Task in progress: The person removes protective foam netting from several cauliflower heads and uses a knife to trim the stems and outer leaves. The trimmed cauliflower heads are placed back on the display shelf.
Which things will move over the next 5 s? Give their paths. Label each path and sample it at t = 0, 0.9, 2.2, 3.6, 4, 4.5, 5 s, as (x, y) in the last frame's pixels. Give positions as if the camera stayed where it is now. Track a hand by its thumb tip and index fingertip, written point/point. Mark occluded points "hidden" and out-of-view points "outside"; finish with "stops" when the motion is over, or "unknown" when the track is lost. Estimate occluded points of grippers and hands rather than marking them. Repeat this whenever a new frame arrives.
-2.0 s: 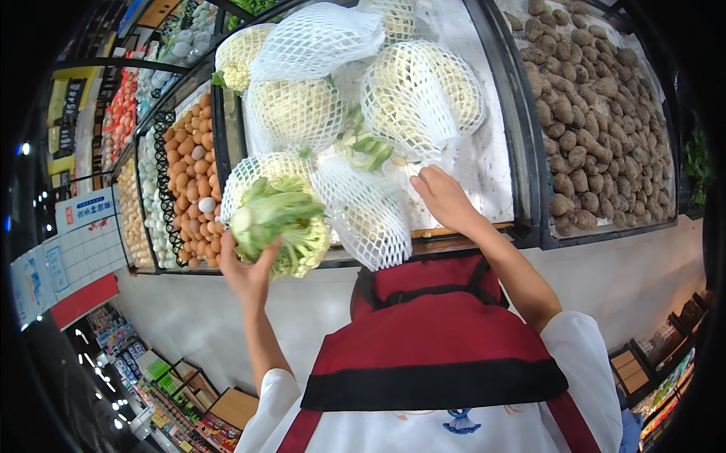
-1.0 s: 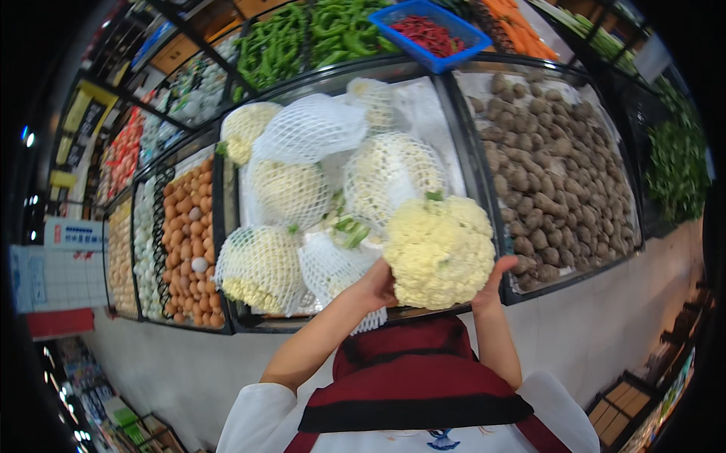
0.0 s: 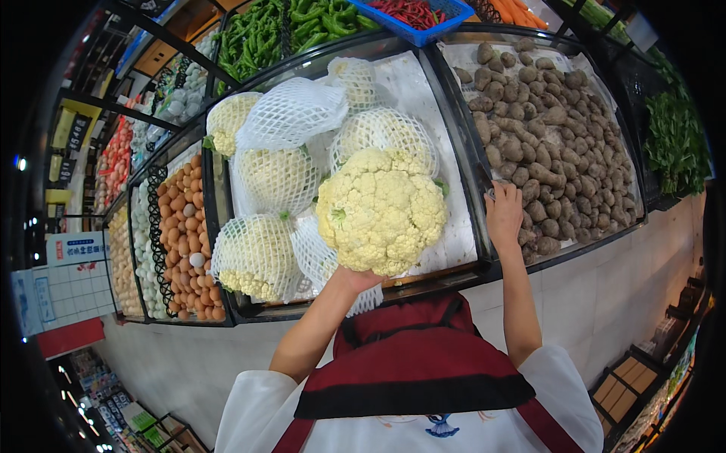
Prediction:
large dense cauliflower head: (380, 212) (363, 224) (344, 267) (343, 260) (341, 260) (339, 262) (332, 267)
small dark knife: (491, 193) (485, 195) (417, 225) (375, 242) (372, 229) (371, 235) (389, 197)
left hand: (359, 222)/(389, 216) (333, 211)/(367, 195) (304, 236)/(345, 226) (321, 246)/(350, 244) (320, 246)/(348, 245) (317, 251)/(344, 251) (304, 248)/(335, 243)
right hand: (487, 197)/(493, 183) (480, 204)/(489, 184) (408, 260)/(410, 254) (411, 236)/(412, 232) (401, 234)/(405, 229) (404, 231)/(402, 228) (399, 234)/(397, 227)

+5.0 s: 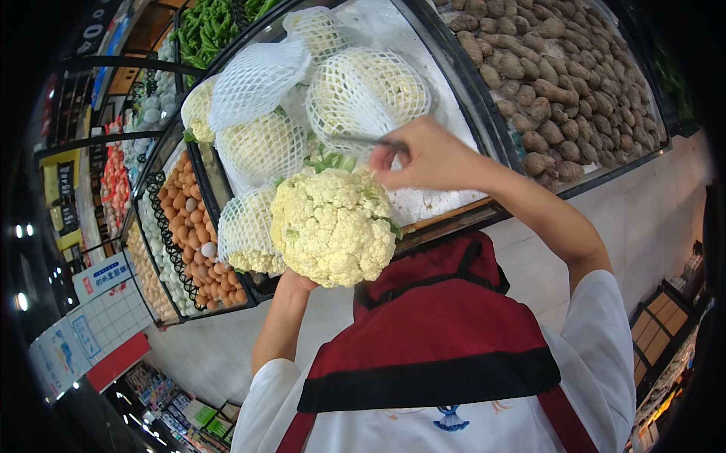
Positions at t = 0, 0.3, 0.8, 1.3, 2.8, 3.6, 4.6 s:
large dense cauliflower head: (334, 226) (321, 234) (306, 248) (317, 196) (418, 174) (431, 161) (359, 171)
small dark knife: (369, 140) (402, 149) (400, 133) hidden hidden hidden hidden
white foam net sleeve: (259, 82) (259, 82) (259, 82) (259, 82) (259, 82) (253, 92) (249, 119)
left hand: (300, 213)/(332, 201) (291, 209)/(320, 194) (296, 223)/(322, 210) (322, 204)/(338, 211) (394, 196)/(412, 182) (275, 95)/(271, 86) (312, 137)/(272, 123)
right hand: (388, 180)/(387, 172) (403, 167)/(407, 161) (398, 162)/(391, 155) (439, 178)/(439, 167) (435, 171)/(408, 153) (448, 139)/(432, 127) (345, 140)/(344, 138)

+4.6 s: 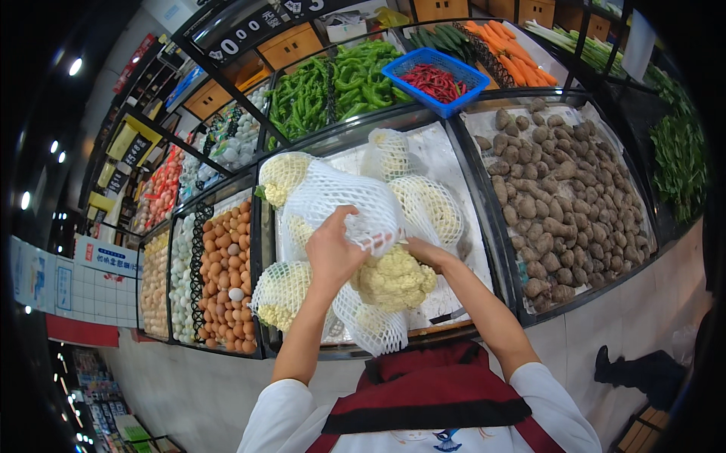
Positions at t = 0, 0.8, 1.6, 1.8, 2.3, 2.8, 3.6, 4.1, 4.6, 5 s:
large dense cauliflower head: (394, 275) (416, 275) (416, 250) (420, 244) (446, 239) (408, 320) (538, 294) (545, 293) (455, 296) (452, 290)
white foam net sleeve: (344, 206) (352, 211) (372, 203) (384, 215) (416, 223) (374, 324) (526, 274) (536, 277) (443, 301) (442, 292)
left hand: (379, 236)/(353, 215) (316, 265)/(321, 254) (356, 245)/(354, 232) (391, 259)/(395, 247) (374, 284)/(372, 268) (351, 296)/(356, 285) (446, 320)/(450, 293) (443, 298)/(445, 284) (394, 261)/(398, 252) (391, 262)/(382, 246)
right hand: (391, 247)/(387, 246) (433, 235)/(407, 237) (440, 228)/(411, 221) (438, 229)/(406, 223) (462, 237)/(434, 224) (427, 291)/(397, 286) (533, 294)/(516, 290) (524, 293)/(510, 293) (474, 280)/(467, 287) (471, 270)/(479, 263)

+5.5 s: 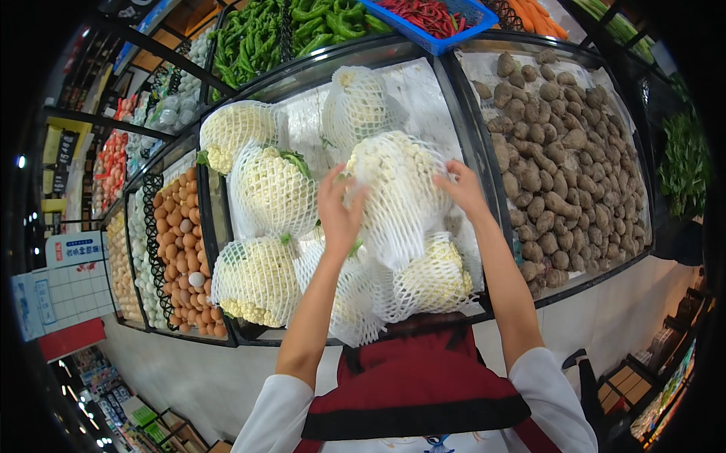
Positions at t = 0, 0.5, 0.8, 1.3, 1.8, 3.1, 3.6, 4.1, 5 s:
knobbly cauliflower head with green leaves: (397, 181) (397, 181) (397, 181) (397, 181) (397, 181) (392, 192) (394, 216) (402, 229) (354, 258)
white foam net sleeve: (396, 198) (425, 253) (426, 254) (417, 249) (389, 184) (393, 206) (400, 230) (405, 245) (386, 284)
left hand: (367, 197)/(355, 184) (388, 293)/(394, 285) (383, 296)/(383, 290) (376, 280)/(361, 272) (338, 178)/(331, 164) (348, 181)/(351, 186) (379, 196)/(383, 198) (376, 222)/(377, 202) (313, 268)/(303, 239)
right hand: (432, 182)/(439, 166) (462, 234)/(459, 217) (473, 243)/(469, 231) (473, 223)/(471, 216) (440, 149)/(444, 145) (428, 154)/(415, 152) (445, 179)/(426, 182) (435, 188)/(423, 176) (402, 241)/(389, 227)

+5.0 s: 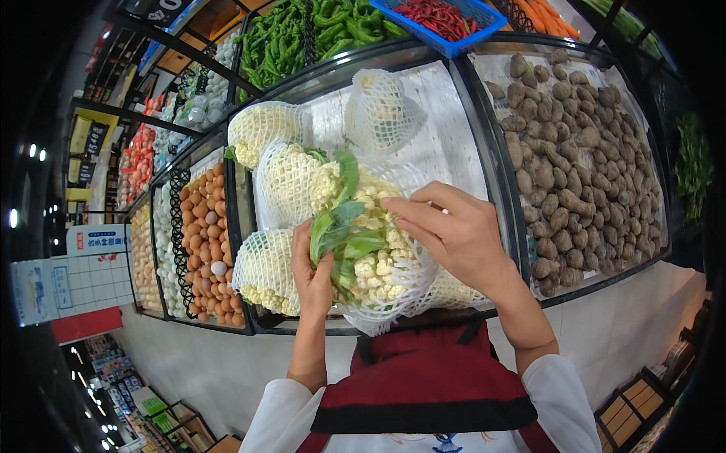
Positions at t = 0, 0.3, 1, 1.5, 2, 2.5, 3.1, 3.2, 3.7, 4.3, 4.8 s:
knobbly cauliflower head with green leaves: (369, 241) (371, 238) (345, 236) (347, 237) (353, 237) (343, 236) (346, 237) (347, 238) (354, 244) stops
white foam net sleeve: (399, 270) (400, 273) (377, 264) (378, 265) (382, 265) (376, 259) (376, 270) (376, 270) (385, 271) (386, 259) (389, 276)
left hand: (331, 254)/(322, 226) (333, 249)/(327, 224) (308, 251)/(297, 227) (312, 253)/(303, 232) (319, 253)/(308, 233) (309, 247)/(300, 230) (314, 250)/(306, 231) (315, 250)/(306, 232) (322, 253)/(312, 235) (312, 252)/(304, 232) (314, 257)/(307, 238)
right hand: (413, 223)/(400, 208) (419, 224)/(413, 219) (390, 226)/(390, 217) (392, 227)/(396, 219) (396, 223)/(398, 217) (389, 215)/(384, 213) (379, 226)/(380, 217) (381, 225)/(382, 218) (390, 229)/(389, 222) (422, 201)/(418, 196) (393, 235)/(391, 227)

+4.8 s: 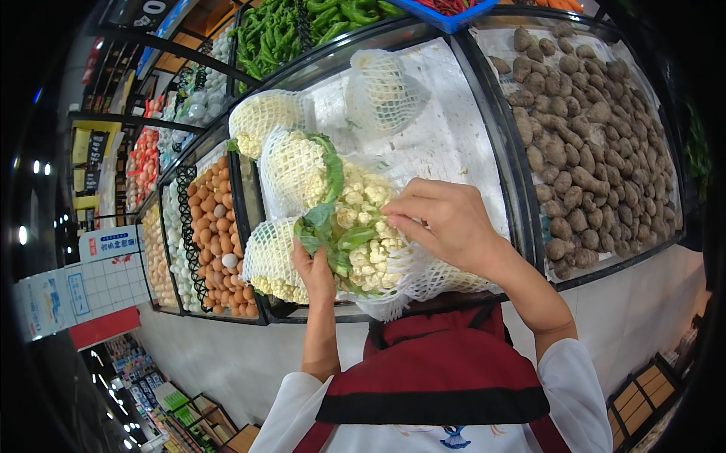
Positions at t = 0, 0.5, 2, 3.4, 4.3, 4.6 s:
large dense cauliflower head: (449, 272) (449, 272) (449, 272) (449, 272) (449, 272) (486, 244)
white foam net sleeve: (438, 276) (438, 276) (438, 276) (438, 276) (438, 276) (478, 244)
knobbly cauliflower head with green leaves: (361, 230) (369, 232) (349, 223) (359, 238) (261, 252) (273, 246)
white foam net sleeve: (399, 260) (410, 250) (378, 263) (415, 248) (292, 260) (304, 257)
left hand: (321, 244)/(314, 225) (336, 241)/(324, 219) (322, 221)/(314, 211) (313, 253)/(312, 241) (213, 284)/(221, 264) (220, 275)/(226, 258)
right hand: (398, 219)/(396, 211) (408, 194)/(420, 189) (350, 206)/(359, 196) (407, 191)/(400, 199) (463, 207)/(473, 206) (451, 272)/(465, 220)

